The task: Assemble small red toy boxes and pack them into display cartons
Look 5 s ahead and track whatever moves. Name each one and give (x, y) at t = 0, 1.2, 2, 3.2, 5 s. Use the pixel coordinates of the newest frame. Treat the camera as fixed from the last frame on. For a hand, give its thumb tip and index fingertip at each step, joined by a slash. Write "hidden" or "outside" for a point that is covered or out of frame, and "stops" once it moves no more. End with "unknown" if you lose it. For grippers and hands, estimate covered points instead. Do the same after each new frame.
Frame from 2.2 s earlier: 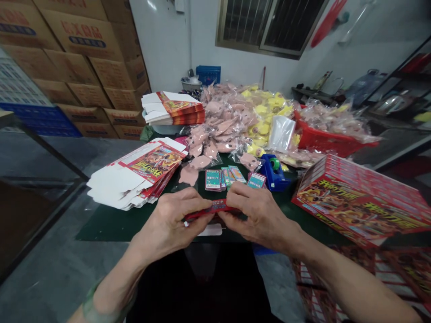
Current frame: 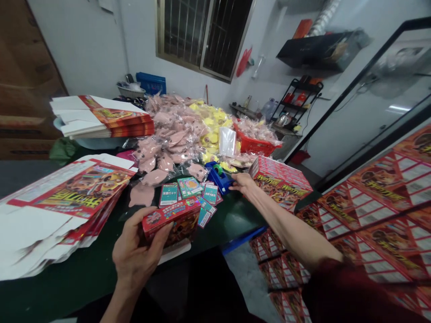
red toy box: (172, 223) (177, 224) (171, 224) hidden (169, 239)
left hand: (166, 223)/(153, 208) (175, 230)/(159, 220) (169, 212)/(165, 201) unknown
right hand: (231, 172)/(231, 174) (184, 222)/(187, 238) (178, 244)/(185, 247) (211, 143)/(206, 147) unknown

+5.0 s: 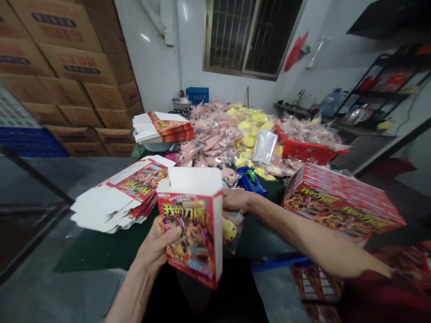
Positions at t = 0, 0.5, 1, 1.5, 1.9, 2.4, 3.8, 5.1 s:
red toy box: (192, 233) (179, 227) (197, 246) (200, 255) (201, 229) (187, 225) (157, 228) (158, 229)
bagged yellow and pink toys: hidden (251, 187) (250, 198) (242, 213) (219, 199) (190, 209) hidden hidden
left hand: (178, 229)/(180, 210) (183, 233)/(180, 222) (198, 252)/(199, 237) (199, 261)/(203, 242) (198, 243)/(196, 228) (183, 246)/(181, 228) (164, 235)/(155, 229) (163, 235)/(156, 230)

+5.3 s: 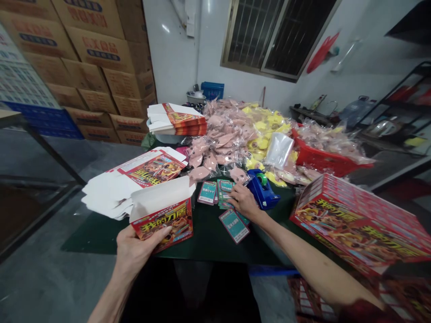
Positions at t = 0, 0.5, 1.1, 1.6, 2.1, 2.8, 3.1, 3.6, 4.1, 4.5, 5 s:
red toy box: (164, 222) (164, 222) (165, 223) (196, 222) (192, 226) (193, 218) (195, 221) (199, 224) (196, 224) (191, 229) (191, 225)
teal trading card: (226, 191) (226, 190) (227, 190) (254, 184) (189, 217) (194, 204) (197, 207) hidden hidden hidden hidden
left hand: (168, 229)/(161, 223) (167, 229)/(161, 224) (167, 229)/(161, 223) (191, 237)/(187, 219) (194, 244)/(193, 224) (181, 223)/(179, 212) (173, 213)/(181, 207) (184, 211)/(183, 204) (185, 220)/(184, 213) (181, 215)/(183, 214) (191, 231)/(184, 219)
right hand: (226, 199)/(229, 198) (229, 192)/(229, 197) (228, 192)/(233, 197) (267, 184)/(267, 184) (203, 228)/(187, 217) (215, 212)/(219, 196) (218, 218)/(217, 202) (219, 225)/(224, 206) (220, 226)/(219, 218) (215, 219)/(209, 219) (214, 232)/(209, 215)

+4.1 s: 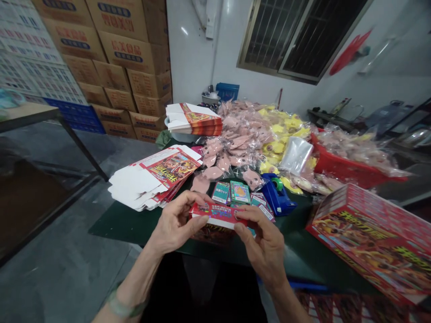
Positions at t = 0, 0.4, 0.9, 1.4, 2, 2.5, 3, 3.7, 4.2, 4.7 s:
red toy box: (215, 223) (211, 227) (211, 222) (216, 223) (210, 215) (210, 216) (207, 215) (213, 223) (215, 224) (207, 220)
left hand: (205, 217)/(204, 210) (202, 212)/(204, 211) (210, 228)/(205, 216) (217, 225)/(210, 205) (209, 217)/(194, 195) (210, 217)/(195, 195) (208, 214)/(195, 197) (212, 226)/(204, 213) (207, 227)/(219, 215) (200, 212)/(203, 193)
right hand: (238, 226)/(238, 219) (235, 219)/(229, 219) (232, 232)/(230, 214) (236, 229)/(242, 208) (293, 193)/(292, 194) (295, 193)/(293, 194) (289, 203)/(288, 203) (224, 223)/(223, 240) (221, 223)/(216, 240) (228, 246)/(227, 238)

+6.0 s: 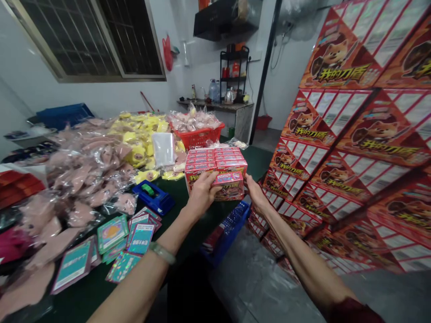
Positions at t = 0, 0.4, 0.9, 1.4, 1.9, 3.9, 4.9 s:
red toy box: (228, 185) (230, 182) (228, 192) (201, 175) hidden hidden hidden
left hand: (220, 186)/(223, 174) (224, 184)/(227, 171) (219, 196)/(223, 183) (192, 181)/(197, 167) (195, 180)/(190, 158) outside outside

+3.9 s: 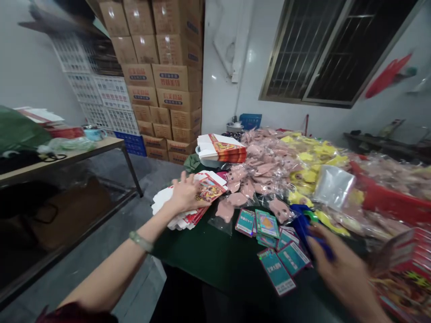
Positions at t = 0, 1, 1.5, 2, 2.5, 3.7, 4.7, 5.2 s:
red toy box: (202, 188) (231, 230) (235, 229) (242, 234) (253, 240) (261, 250) (255, 240) (254, 239)
left hand: (213, 202)/(203, 184) (229, 231)/(213, 201) (239, 232)/(234, 221) (238, 236)/(223, 208) (232, 218)/(231, 209) (250, 240)/(259, 239) (253, 239)/(246, 220) (252, 234)/(246, 218)

